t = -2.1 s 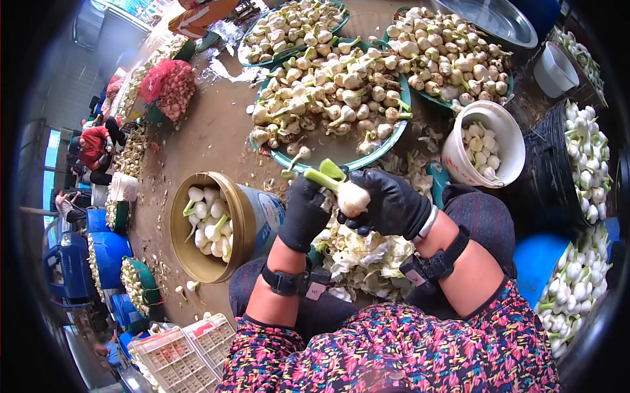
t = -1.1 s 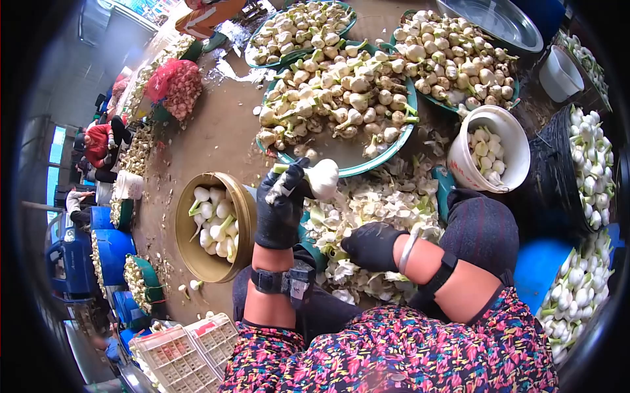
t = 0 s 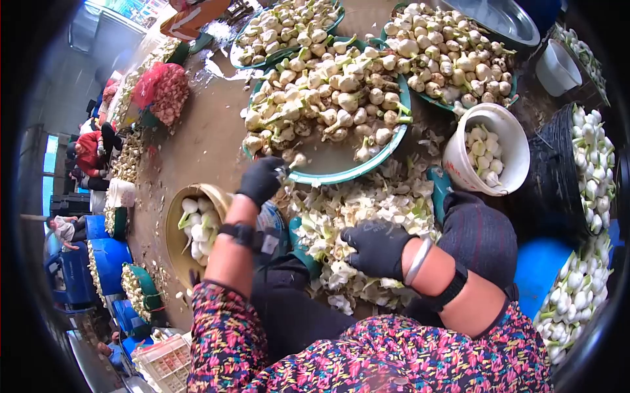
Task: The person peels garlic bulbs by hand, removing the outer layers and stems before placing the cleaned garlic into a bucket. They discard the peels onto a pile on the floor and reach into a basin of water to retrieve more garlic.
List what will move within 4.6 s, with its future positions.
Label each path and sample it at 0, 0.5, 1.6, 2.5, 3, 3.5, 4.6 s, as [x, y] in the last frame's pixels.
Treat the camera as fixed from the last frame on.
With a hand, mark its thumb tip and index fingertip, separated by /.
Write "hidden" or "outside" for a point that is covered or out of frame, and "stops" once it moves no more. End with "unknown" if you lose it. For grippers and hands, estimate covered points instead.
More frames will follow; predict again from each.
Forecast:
garlic bulb with thin curved stem: [299, 160] [325, 165] [348, 192] [346, 237] [326, 194] [425, 134] [504, 160]
left hand: [280, 173]/[282, 165] [308, 173]/[309, 171] [324, 209]/[330, 199] [339, 217]/[338, 196] [302, 196]/[314, 194] [328, 137]/[333, 112] [325, 176]/[338, 174]
right hand: [350, 258]/[348, 241] [350, 211]/[353, 170] [339, 213]/[345, 179] [342, 209]/[327, 226] [358, 200]/[343, 188] [359, 258]/[356, 234] [336, 210]/[346, 162]

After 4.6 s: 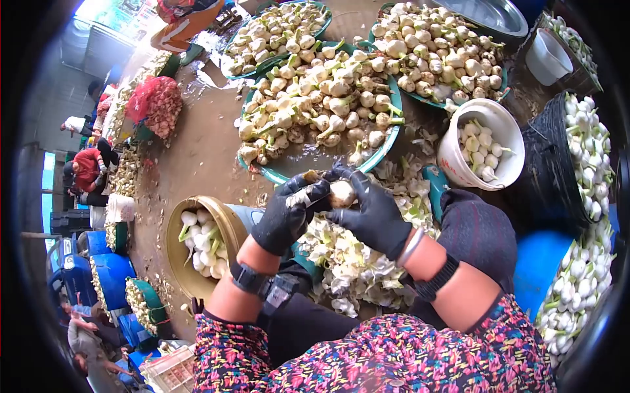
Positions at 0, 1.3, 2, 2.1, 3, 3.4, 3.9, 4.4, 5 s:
garlic bulb with short stem: [342, 193] [340, 204] [341, 214] [341, 201] [326, 199] [323, 204] [332, 216] [336, 215] [322, 212]
left hand: [318, 184]/[331, 181] [312, 217]/[316, 193] [310, 211]/[315, 203] [293, 206]/[299, 189] [348, 221]/[321, 172] [332, 220]/[322, 175] [346, 240]/[342, 192] [352, 238]/[334, 182] [340, 228]/[327, 183]
right hand: [332, 217]/[339, 168] [346, 198]/[343, 182] [340, 224]/[327, 198] [341, 216]/[334, 186] [344, 198]/[349, 173] [351, 199]/[345, 175] [350, 210]/[348, 203] [352, 195]/[353, 196] [357, 190]/[356, 184]

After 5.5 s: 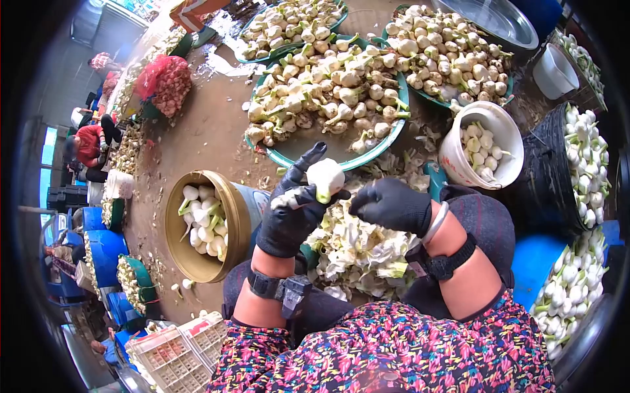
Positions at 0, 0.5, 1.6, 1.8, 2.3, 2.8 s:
garlic bulb with short stem: [326, 176] [341, 171] [337, 174] [347, 182] [338, 172] [346, 185]
left hand: [333, 191]/[320, 152] [342, 190]/[330, 148] [343, 186]/[334, 156] [353, 196]/[341, 158] [344, 186]/[334, 153] [346, 204]/[339, 162]
right hand: [364, 206]/[354, 204] [353, 179]/[351, 160] [354, 189]/[356, 174] [368, 176]/[367, 168] [356, 184]/[358, 175] [389, 158]/[385, 157]

